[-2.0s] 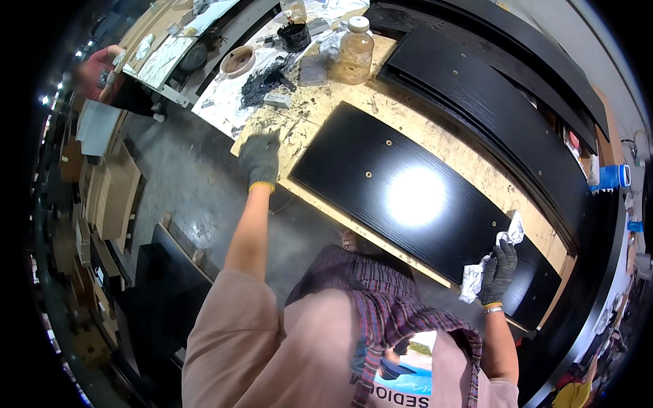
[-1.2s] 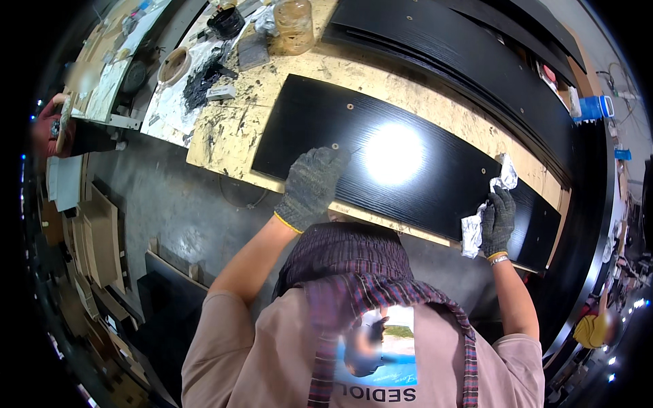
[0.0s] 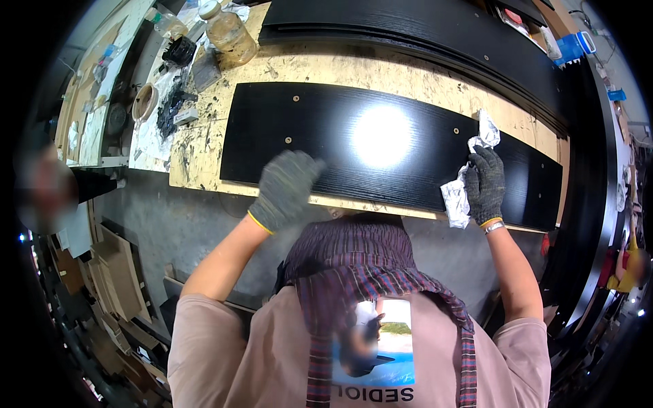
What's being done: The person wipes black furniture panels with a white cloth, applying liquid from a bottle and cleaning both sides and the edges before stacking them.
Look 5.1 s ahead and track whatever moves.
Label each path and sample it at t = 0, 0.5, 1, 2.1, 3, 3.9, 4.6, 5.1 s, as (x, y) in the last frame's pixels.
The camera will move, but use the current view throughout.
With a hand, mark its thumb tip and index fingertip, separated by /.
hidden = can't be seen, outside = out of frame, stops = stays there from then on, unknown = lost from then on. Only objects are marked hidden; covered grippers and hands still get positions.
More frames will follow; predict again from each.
thin metal scraper blade: (313, 140) (315, 144) (316, 155) (309, 114) hidden (211, 127) (288, 144) (351, 162)
left hand: (305, 171)/(326, 157) (297, 156)/(307, 142) (304, 161)/(312, 149) (279, 106)/(271, 113) (240, 110)/(244, 94) (228, 142)/(229, 130) (255, 165)/(254, 155) (315, 146)/(304, 158)

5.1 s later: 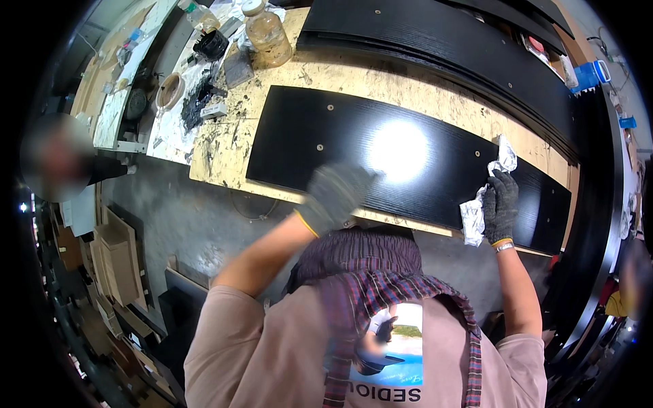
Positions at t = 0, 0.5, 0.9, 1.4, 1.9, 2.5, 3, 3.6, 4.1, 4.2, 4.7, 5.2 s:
stained white cloth: (485, 194) (484, 196) (460, 189) (510, 154) (505, 164) (425, 238) (274, 184) (243, 183) (251, 153) (254, 149) (266, 148) (274, 146)
white-capped bottle of amber liquid: (266, 36) (266, 36) (266, 36) (266, 36) (266, 36) (266, 36) (266, 36) (276, 37) (271, 38) (269, 37) (344, 82) (371, 74)
thin metal scraper blade: (379, 175) (304, 143) (249, 123) stops
left hand: (346, 156)/(333, 166) (257, 119)/(254, 111) (447, 196)/(440, 179) (477, 169)/(472, 144) (487, 100)/(522, 77) (396, 222)/(368, 155) (236, 181)/(241, 162) (230, 195)/(214, 179) (231, 147)/(227, 130) (238, 143)/(233, 122) (256, 129)/(260, 104) (267, 126)/(273, 104)
right hand: (490, 192)/(492, 180) (489, 192)/(492, 178) (469, 177)/(472, 168) (497, 204)/(502, 195) (500, 196)/(501, 168) (434, 231)/(423, 217) (295, 78)/(299, 62) (252, 28)/(267, 16) (248, 31)/(263, 20) (246, 36)/(258, 21) (290, 119)/(290, 113) (304, 104)/(311, 102)

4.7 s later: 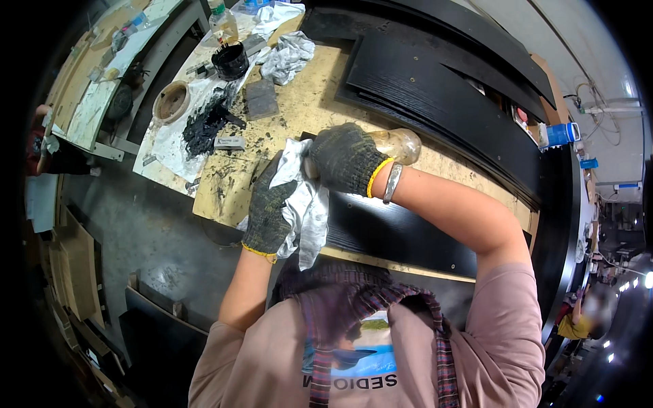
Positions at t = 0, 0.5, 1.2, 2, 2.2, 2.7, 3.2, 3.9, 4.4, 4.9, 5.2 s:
long black furniture panel: (413, 224) (413, 224) (413, 224) (413, 224) (413, 224) (413, 224) (407, 221) (423, 208) (438, 211) (400, 213) (400, 215)
stained white cloth: (303, 204) (309, 201) (269, 214) (253, 216) (278, 207) (335, 232) (437, 262) (484, 277) (480, 272) (490, 264) (463, 256)
white-capped bottle of amber liquid: (380, 149) (405, 147) (309, 91) (310, 85) stops
left hand: (292, 182)/(292, 153) (301, 179)/(303, 154) (258, 197)/(256, 168) (292, 181)/(304, 153) (303, 199)/(317, 171) (354, 203)/(366, 181) (462, 284)/(476, 276) (491, 254)/(502, 246) (493, 245)/(505, 228) (506, 237)/(515, 223) (467, 212)/(473, 199)
right hand: (324, 176)/(323, 169) (341, 164)/(345, 162) (289, 79)/(302, 65) (418, 190)/(428, 175) (423, 189)/(431, 176) (411, 191)/(420, 178) (514, 259)/(523, 258) (514, 267)/(510, 267) (512, 273)/(512, 269) (505, 273)/(509, 269) (507, 275)/(509, 272)

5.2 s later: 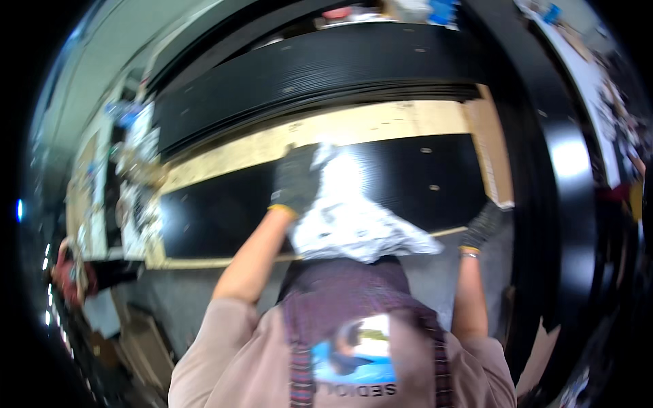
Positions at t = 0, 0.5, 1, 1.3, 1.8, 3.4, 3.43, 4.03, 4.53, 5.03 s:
long black furniture panel: (311, 201) (327, 210) (345, 208) (342, 209) (335, 202) (248, 217) stops
stained white cloth: (352, 219) (346, 221) (307, 227) (202, 209) (214, 209) (240, 199) stops
small grey sanding block: (147, 225) (147, 225) (147, 225) (147, 225) (147, 225) (153, 223) (157, 226) (167, 215) (170, 222) (172, 274)
left hand: (317, 168)/(318, 150) (335, 171)/(330, 149) (264, 185)/(259, 168) (173, 231)/(167, 217) (183, 220)/(177, 204) (156, 227)/(160, 221) (157, 230)/(163, 223) (168, 216)/(173, 215) (172, 224)/(173, 216) (172, 273)/(174, 265)
right hand: (486, 205)/(489, 198) (489, 202)/(491, 198) (499, 213)/(507, 204) (500, 208)/(505, 199) (472, 175)/(479, 168) (205, 197)/(209, 178) (205, 196)/(209, 178) (206, 186)/(217, 180) stops

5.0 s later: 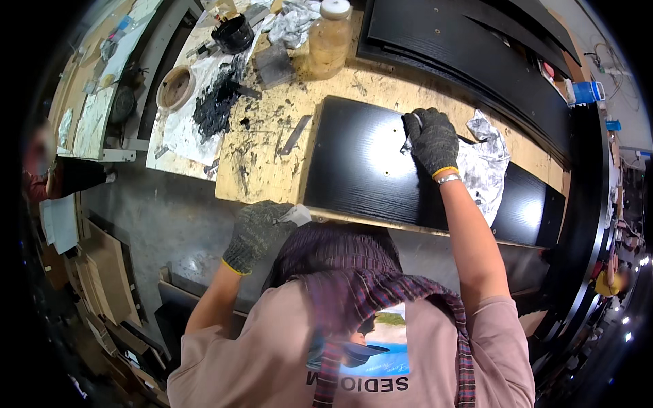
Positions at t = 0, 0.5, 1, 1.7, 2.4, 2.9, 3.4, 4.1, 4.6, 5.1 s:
stained white cloth: (482, 166) (484, 164) (482, 166) (432, 172) (358, 165) (360, 184) (252, 228) (306, 189) (306, 188) (263, 195)
small grey sanding block: (297, 215) (296, 193) (299, 130) (379, 158) (431, 110) (430, 110) (358, 93) (361, 99) (329, 88) (367, 93)
left hand: (292, 212)/(298, 199) (292, 201)/(286, 184) (302, 146)/(294, 135) (369, 186)/(375, 168) (319, 144)/(324, 127) (306, 187)/(311, 173) (183, 240)/(182, 231) (312, 204)/(298, 170) (313, 206)/(296, 168) (263, 190)/(249, 162)
right hand: (407, 118)/(416, 117) (409, 115)/(417, 116) (412, 113)/(419, 115) (380, 189)/(366, 165) (429, 120)/(438, 117) (429, 119)/(439, 116) (364, 104)/(370, 94) (360, 115)/(365, 97) (329, 102)/(336, 85) (370, 111)/(372, 100)

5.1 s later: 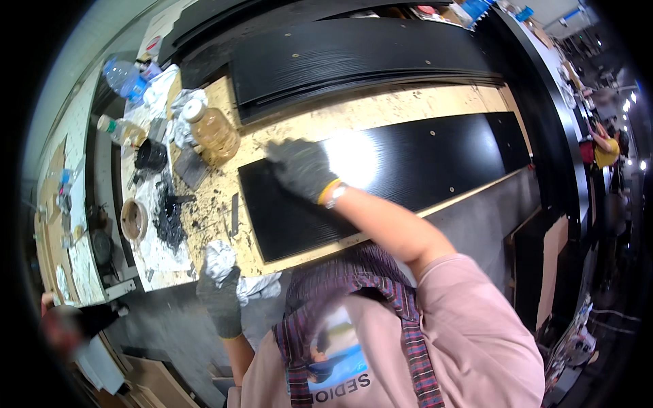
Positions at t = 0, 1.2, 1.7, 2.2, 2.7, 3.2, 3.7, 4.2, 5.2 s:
stained white cloth: (237, 273) (371, 177) (369, 181) (335, 219) (279, 261) (293, 236) (351, 194) (374, 174) (378, 170)
small grey sanding block: (267, 149) (494, 106) (496, 103) (429, 102) (399, 111) (367, 121) (414, 114) (511, 107) (510, 109)
left hand: (235, 270)/(213, 254) (396, 154)/(395, 129) (398, 154)/(395, 129) (380, 179)/(375, 159) (313, 203)/(292, 187) (311, 205)/(299, 184) (392, 158)/(394, 134) (401, 155)/(403, 130) (391, 156)/(394, 130)
right hand: (279, 162)/(276, 151) (502, 106)/(491, 101) (498, 109)/(492, 101) (430, 106)/(428, 95) (243, 166)/(245, 154) (367, 121)/(372, 118) (416, 117)/(413, 114) (511, 106)/(513, 107) (508, 110)/(508, 104)

